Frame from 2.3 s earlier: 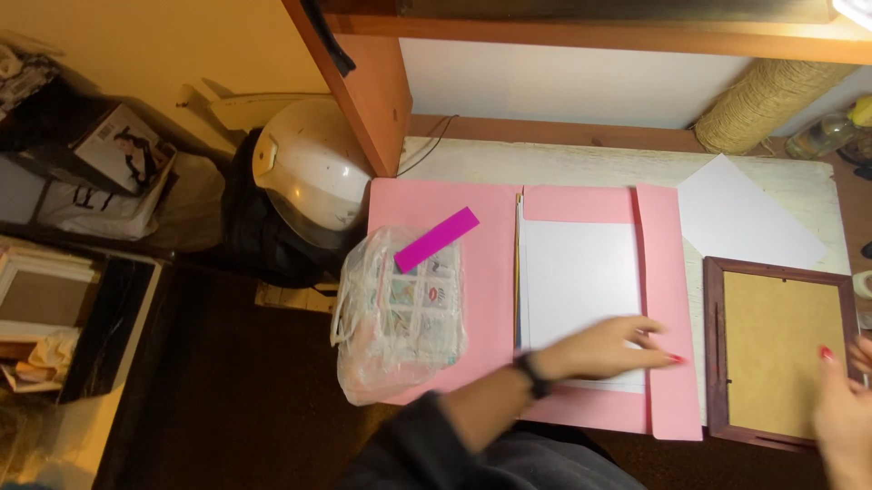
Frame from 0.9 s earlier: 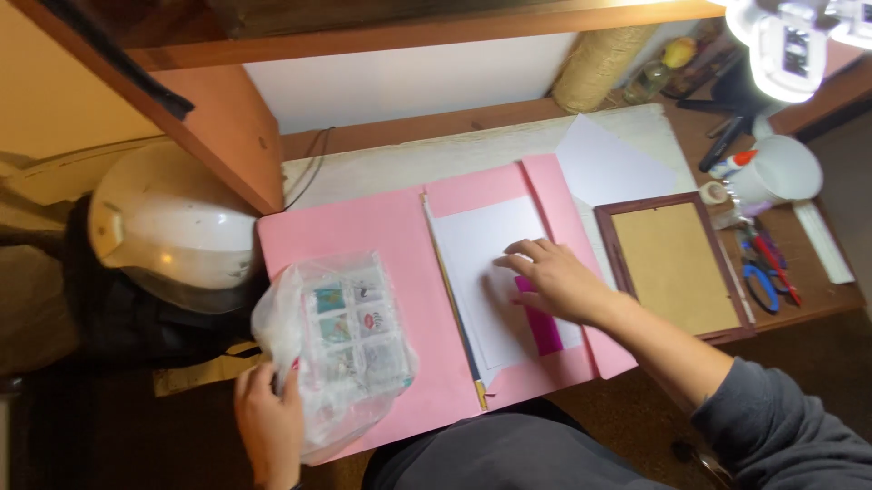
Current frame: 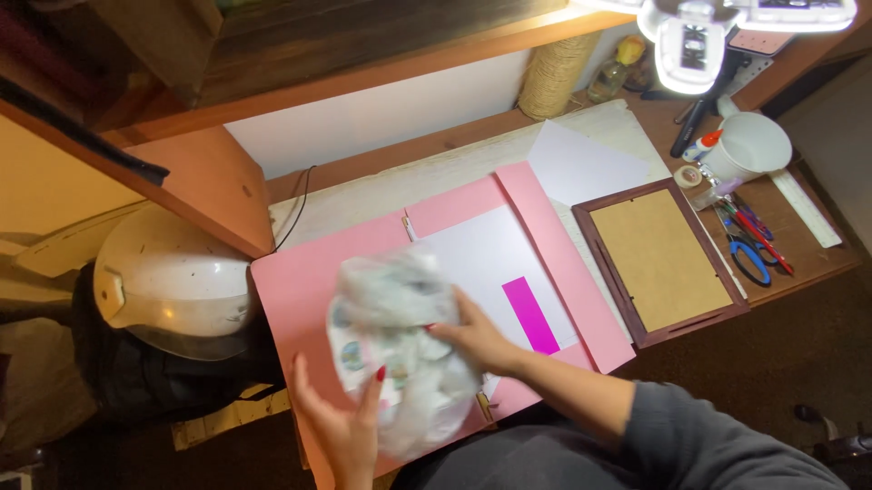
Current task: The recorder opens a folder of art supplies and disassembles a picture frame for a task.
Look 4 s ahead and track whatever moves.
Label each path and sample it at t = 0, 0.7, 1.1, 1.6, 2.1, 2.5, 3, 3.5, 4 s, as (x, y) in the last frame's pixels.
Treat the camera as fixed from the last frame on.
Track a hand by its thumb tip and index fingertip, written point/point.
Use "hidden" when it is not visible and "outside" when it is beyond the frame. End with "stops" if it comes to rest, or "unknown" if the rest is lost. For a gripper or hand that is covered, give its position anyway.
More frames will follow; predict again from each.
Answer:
pink folder: (443, 316) (443, 316) (424, 328) (428, 322) (412, 340) (487, 298) (504, 300) (444, 393) outside
plastic bag of stickers: (402, 347) (499, 290) (501, 291) (493, 293) (487, 308) hidden hidden hidden hidden
left hand: (377, 374)/(332, 357) (504, 316)/(498, 301) (506, 311)/(488, 296) (345, 388)/(332, 377) outside/(294, 488) (506, 371)/(462, 316) (461, 330)/(428, 309) (418, 489)/(361, 443) outside
right hand: (430, 331)/(427, 286) (526, 290)/(527, 241) (543, 293)/(547, 243) (514, 315)/(495, 289) (524, 382)/(509, 328) (562, 263)/(530, 258) (548, 287)/(562, 236) (539, 395)/(503, 356) outside

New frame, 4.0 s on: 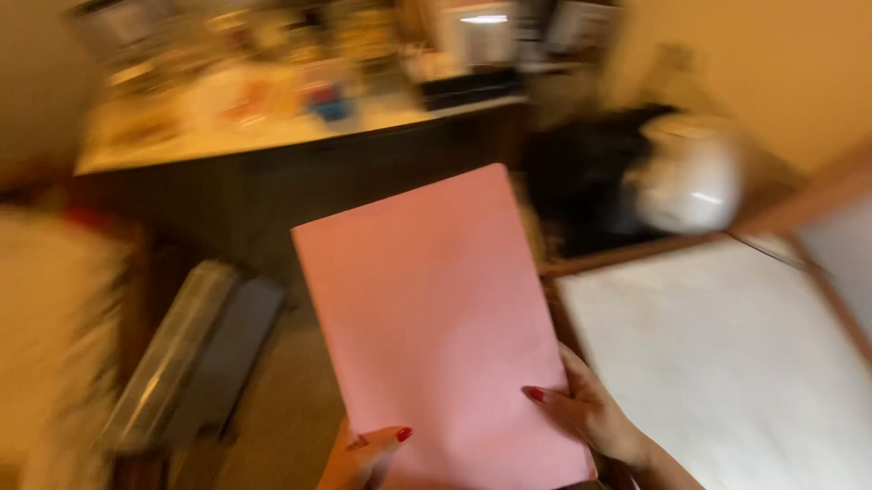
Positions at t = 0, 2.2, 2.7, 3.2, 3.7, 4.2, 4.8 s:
left hand: (405, 428)/(403, 388) outside outside outside outside outside outside

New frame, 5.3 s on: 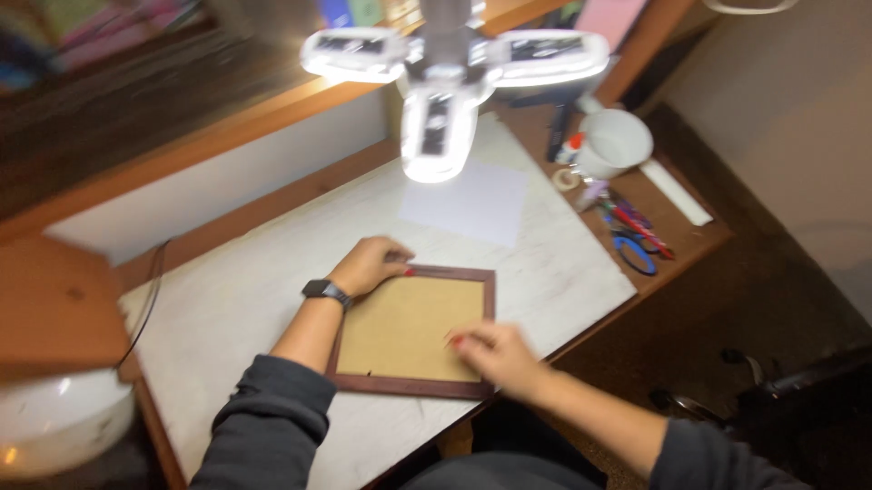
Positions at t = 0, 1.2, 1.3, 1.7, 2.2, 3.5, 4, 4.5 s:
dark wooden picture frame: (413, 331) (451, 334) (448, 331) (446, 327) (444, 322) (430, 324) stops
brown backing board: (411, 328) (440, 333) (437, 331) (435, 326) (433, 322) (418, 324) stops
left hand: (406, 269)/(409, 255) (383, 316)/(350, 306) (382, 316)/(351, 304) (380, 313)/(350, 305) (376, 306)/(348, 300) (407, 317)/(362, 286) (405, 316)/(361, 285) (382, 368)/(351, 352)
right hand: (457, 347)/(449, 343) (454, 278)/(464, 250) (454, 277)/(463, 244) (453, 273)/(458, 238) (454, 269)/(458, 234) (463, 397)/(444, 382) (462, 402)/(452, 384) (467, 388)/(454, 311)

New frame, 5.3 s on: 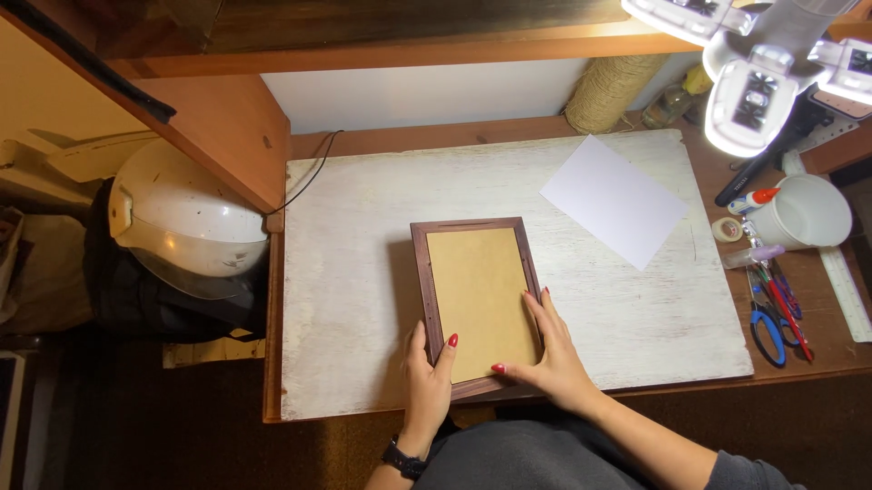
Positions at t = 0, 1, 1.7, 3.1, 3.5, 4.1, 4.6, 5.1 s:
dark wooden picture frame: (480, 306) (542, 279) (574, 275) (552, 298) (552, 298) (553, 294) (413, 296) (411, 305)
brown backing board: (481, 304) (547, 277) (586, 272) (549, 299) (550, 299) (546, 288) stops
left hand: (452, 337)/(431, 319) (520, 336)/(500, 275) (507, 337)/(487, 275) (484, 316)/(469, 289) (483, 313)/(460, 290) (481, 313)/(464, 287) (458, 328)/(475, 318) (460, 323)/(476, 309)
right hand: (498, 368)/(529, 293) (536, 307)/(535, 264) (532, 303)/(546, 234) (584, 301)/(568, 276) (588, 282)/(572, 280) (591, 290)/(579, 282) (493, 276)/(512, 241) (469, 287)/(476, 257)

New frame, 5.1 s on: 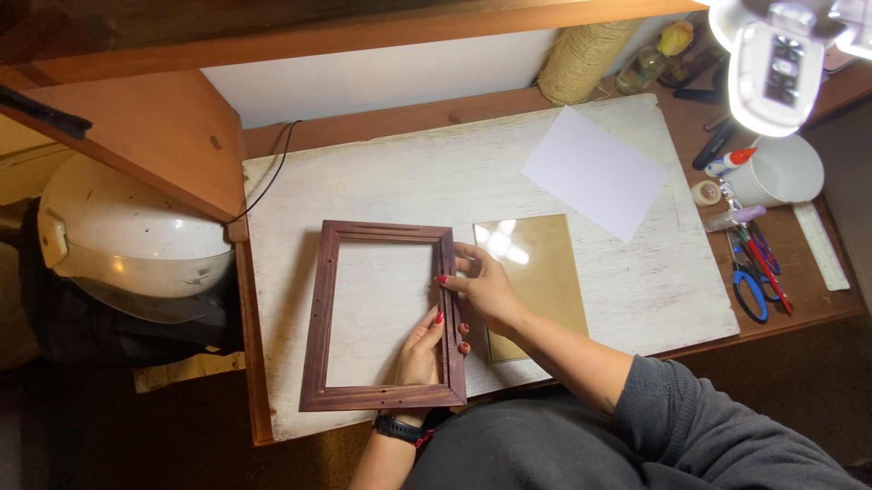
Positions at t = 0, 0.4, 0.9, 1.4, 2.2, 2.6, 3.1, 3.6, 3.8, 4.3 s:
dark wooden picture frame: (386, 316) (416, 310) (419, 302) (397, 260) stops
glass pane: (531, 284) (531, 284) (531, 284) (531, 284) (531, 284) (531, 284) (531, 284) (531, 284) (531, 284) (551, 268)
left hand: (438, 318)/(453, 301) (450, 342)/(473, 334) (455, 368)/(480, 379) (499, 407)/(499, 388) (524, 364)/(523, 311) (521, 360)/(516, 306) (516, 356)/(514, 304) (523, 359)/(514, 274) (523, 358)/(515, 271) (530, 354)/(515, 267)
right hand: (445, 279)/(450, 246) (458, 267)/(463, 232) (478, 261)/(487, 220) (551, 238)/(547, 230) (563, 215)/(566, 221) (566, 216)/(567, 219) (569, 215)/(576, 223) (588, 295)/(582, 285) (582, 293)/(575, 283) (577, 282)/(565, 284)

